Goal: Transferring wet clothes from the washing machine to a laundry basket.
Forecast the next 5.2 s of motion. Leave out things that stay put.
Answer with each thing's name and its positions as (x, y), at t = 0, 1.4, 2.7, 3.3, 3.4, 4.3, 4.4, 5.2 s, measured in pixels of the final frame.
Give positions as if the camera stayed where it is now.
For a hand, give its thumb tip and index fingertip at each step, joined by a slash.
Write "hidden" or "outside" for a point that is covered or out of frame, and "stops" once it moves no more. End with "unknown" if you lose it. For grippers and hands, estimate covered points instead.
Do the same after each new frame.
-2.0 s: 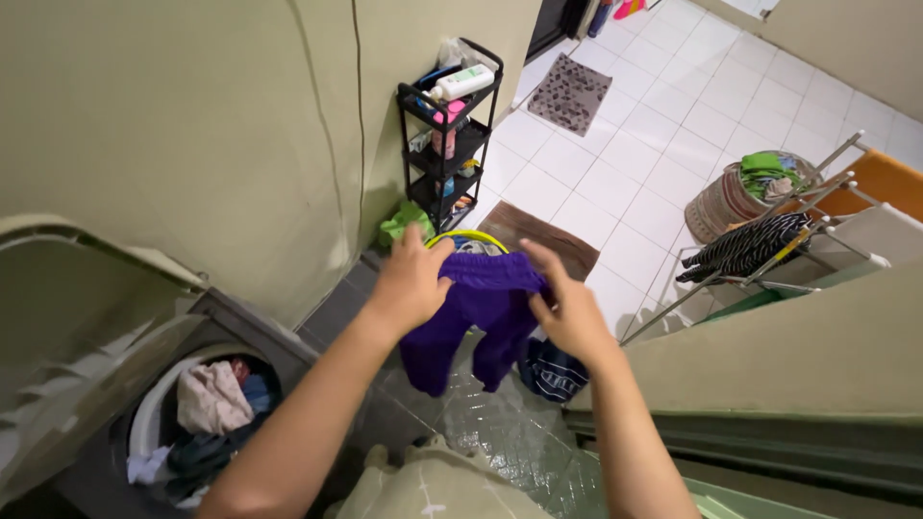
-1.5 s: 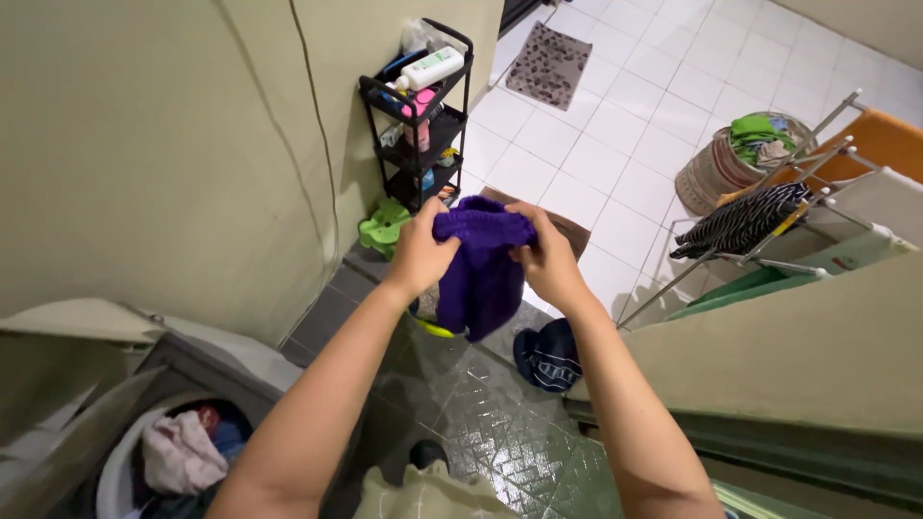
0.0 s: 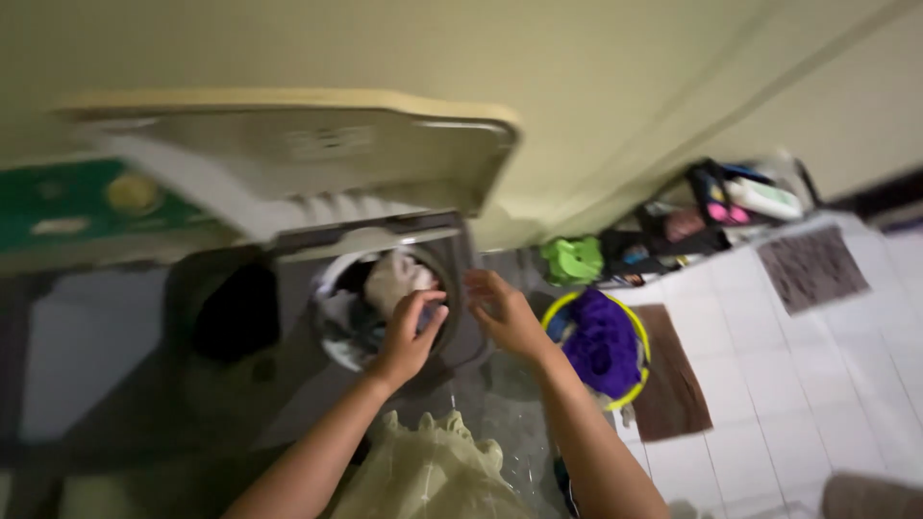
white garment: (332, 284) (366, 322) (423, 258) (450, 263) (456, 263) (335, 299) (325, 296) (260, 277)
dark gray garment: hidden (410, 318) hidden hidden hidden hidden hidden (385, 301)
left hand: (448, 311)/(444, 297) (355, 329)/(354, 326) (329, 367)/(282, 267) (381, 345)/(394, 320) (385, 347)/(398, 317) (347, 302)/(339, 287) (341, 290)/(318, 275) (169, 245)/(216, 278)
right hand: (474, 307)/(466, 278) (419, 320)/(431, 314) (379, 292)/(390, 256) (418, 281)/(414, 241) (412, 273)/(414, 244) (353, 375)/(343, 317) (352, 370)/(346, 310) (381, 375)/(373, 330)

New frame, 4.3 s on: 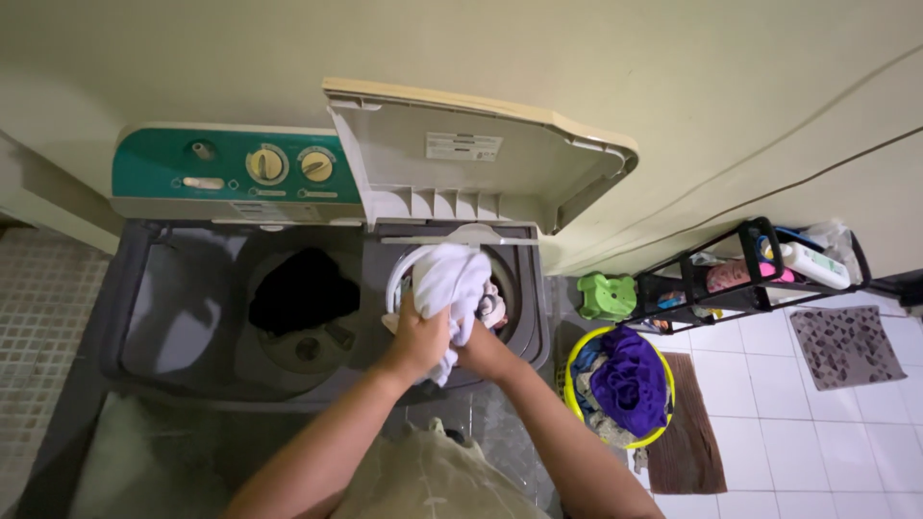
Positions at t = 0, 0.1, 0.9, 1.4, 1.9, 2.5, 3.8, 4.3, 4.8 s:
white garment: (448, 293) (444, 288) (402, 261) (382, 282) (399, 335) (378, 377) (410, 395) (401, 394) (407, 406)
pale pink patterned garment: (492, 306) (492, 306) (492, 306) (492, 306) (492, 306) (492, 306) (492, 306) (416, 371) (415, 334)
blue garment: hidden hidden (434, 353) (471, 351) (450, 381) stops
dark gray garment: hidden hidden (475, 305) (475, 305) (469, 310) (470, 326) stops
left hand: (463, 296)/(454, 282) (463, 284)/(443, 269) (348, 221)/(378, 254) (362, 252)/(380, 264) (414, 337)/(387, 317) (453, 345)/(436, 335) (439, 377)/(421, 387) (424, 380)/(405, 391) (427, 371)/(412, 387)
right hand: (434, 368)/(430, 314) (435, 363)/(434, 308) (453, 374)/(451, 330) (493, 360)/(475, 327) (461, 346)/(467, 345) (448, 358)/(452, 347) (442, 347)/(450, 342) (430, 341)/(438, 337) (429, 329)/(422, 329)

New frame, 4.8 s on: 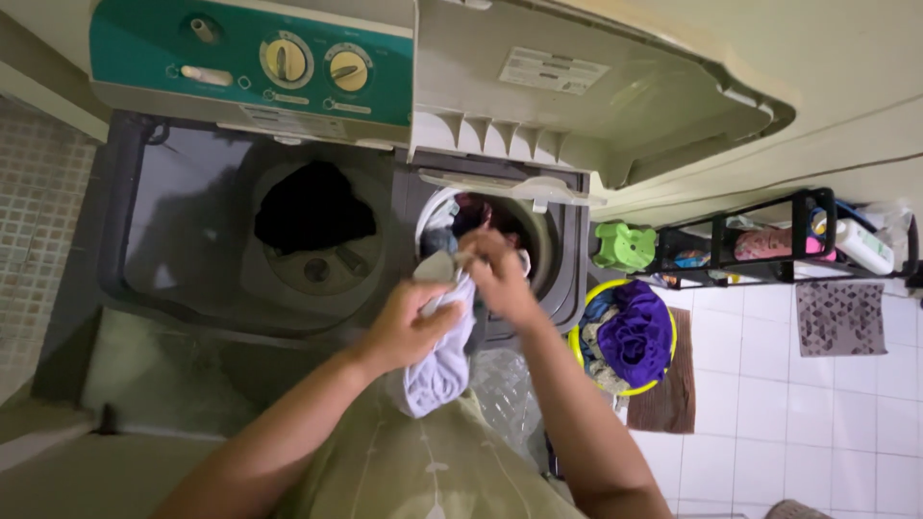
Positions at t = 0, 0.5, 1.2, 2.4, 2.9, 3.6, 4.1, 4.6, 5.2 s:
white garment: (438, 343) (398, 304) (402, 301) (897, 502) (784, 455) (723, 372) (678, 377) (665, 360) (665, 360)
pale pink patterned garment: (459, 265) (449, 264) (444, 238) stops
left hand: (465, 308)/(445, 322) (435, 303)/(402, 306) (419, 296)/(400, 305) (815, 446)/(835, 418) (815, 453)/(804, 441) (747, 416)/(741, 398) (722, 402)/(716, 384) (795, 380)/(784, 369) (670, 267)/(669, 253)
right hand: (465, 259)/(457, 258) (462, 274)/(469, 273) (484, 263)/(490, 244) outside outside (804, 454)/(820, 435) (755, 427)/(759, 420) (778, 394)/(788, 387) (681, 268)/(676, 255)

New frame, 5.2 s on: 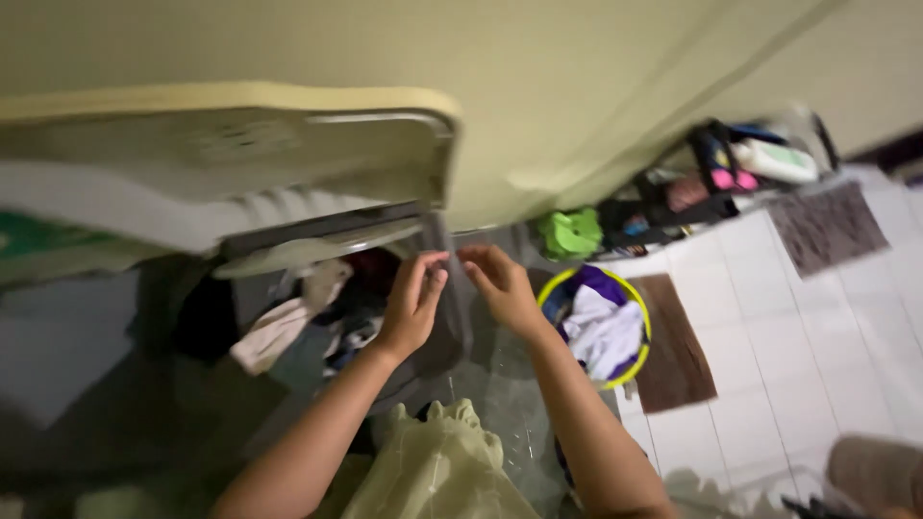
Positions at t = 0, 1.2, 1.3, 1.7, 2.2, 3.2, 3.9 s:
pale pink patterned garment: (288, 320) (370, 307) (373, 310) (333, 313) (339, 299) (295, 241) (437, 312)
dark gray garment: (355, 314) (393, 342) (391, 342) (397, 343) (389, 322) hidden hidden
left hand: (443, 273)/(448, 255) (298, 360)/(294, 337) (297, 361)/(294, 333) (341, 362)/(335, 339) (305, 325)/(301, 323) outside (178, 496)/(192, 363)
right hand: (466, 267)/(463, 253) (383, 322)/(380, 317) (378, 332)/(375, 324) (382, 332)/(383, 325) (380, 344)/(373, 317) (305, 324)/(310, 290) (331, 431)/(346, 341)

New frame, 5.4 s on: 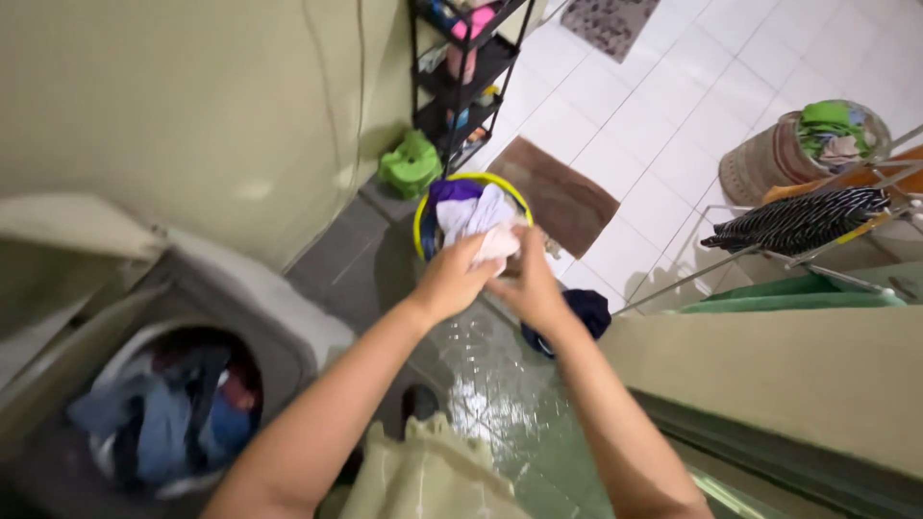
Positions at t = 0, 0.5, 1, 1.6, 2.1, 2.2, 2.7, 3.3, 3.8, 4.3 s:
pale pink patterned garment: (493, 242) (510, 207) (496, 212) (457, 221) stops
blue garment: (156, 422) (156, 422) (156, 422) (156, 422) (156, 422) (156, 422) (156, 422) (156, 422) (179, 388) (225, 365)
dark gray garment: (199, 389) (199, 389) (199, 389) (199, 389) (199, 389) (199, 389) (125, 450) (177, 421) (157, 465) (197, 445)
left hand: (500, 264)/(496, 240) (517, 213)/(511, 190) (484, 240)/(474, 215) (333, 261)/(317, 209) outside outside outside outside outside (131, 504)/(107, 486)
right hand: (480, 278)/(505, 233) (521, 208)/(526, 202) (492, 249)/(496, 218) (306, 255)/(293, 192) outside outside outside/(25, 512) (93, 495)/(111, 461) outside (182, 458)/(177, 443)

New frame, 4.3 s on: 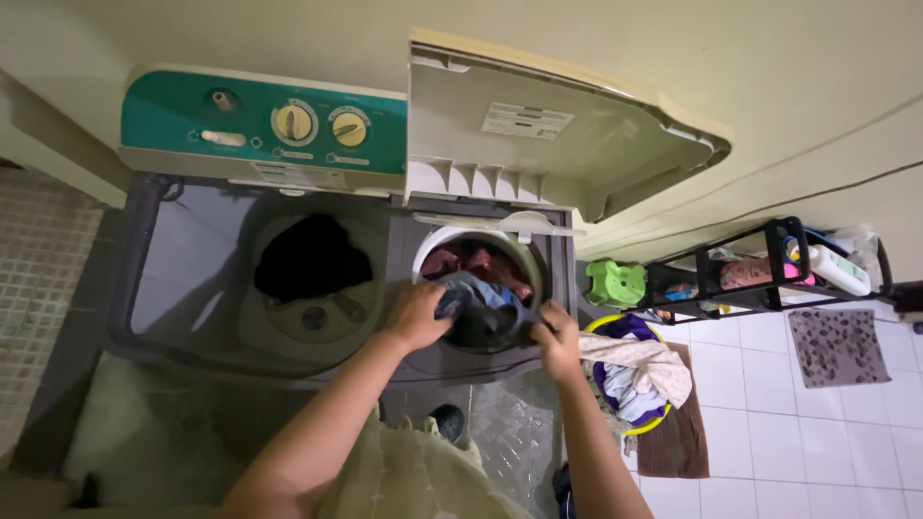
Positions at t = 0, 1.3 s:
blue garment: (479, 297) (474, 258)
dark gray garment: (483, 327) (485, 356)
left hand: (449, 321)/(444, 298) (535, 254)/(504, 250)
right hand: (532, 333)/(531, 322) (508, 263)/(499, 236)

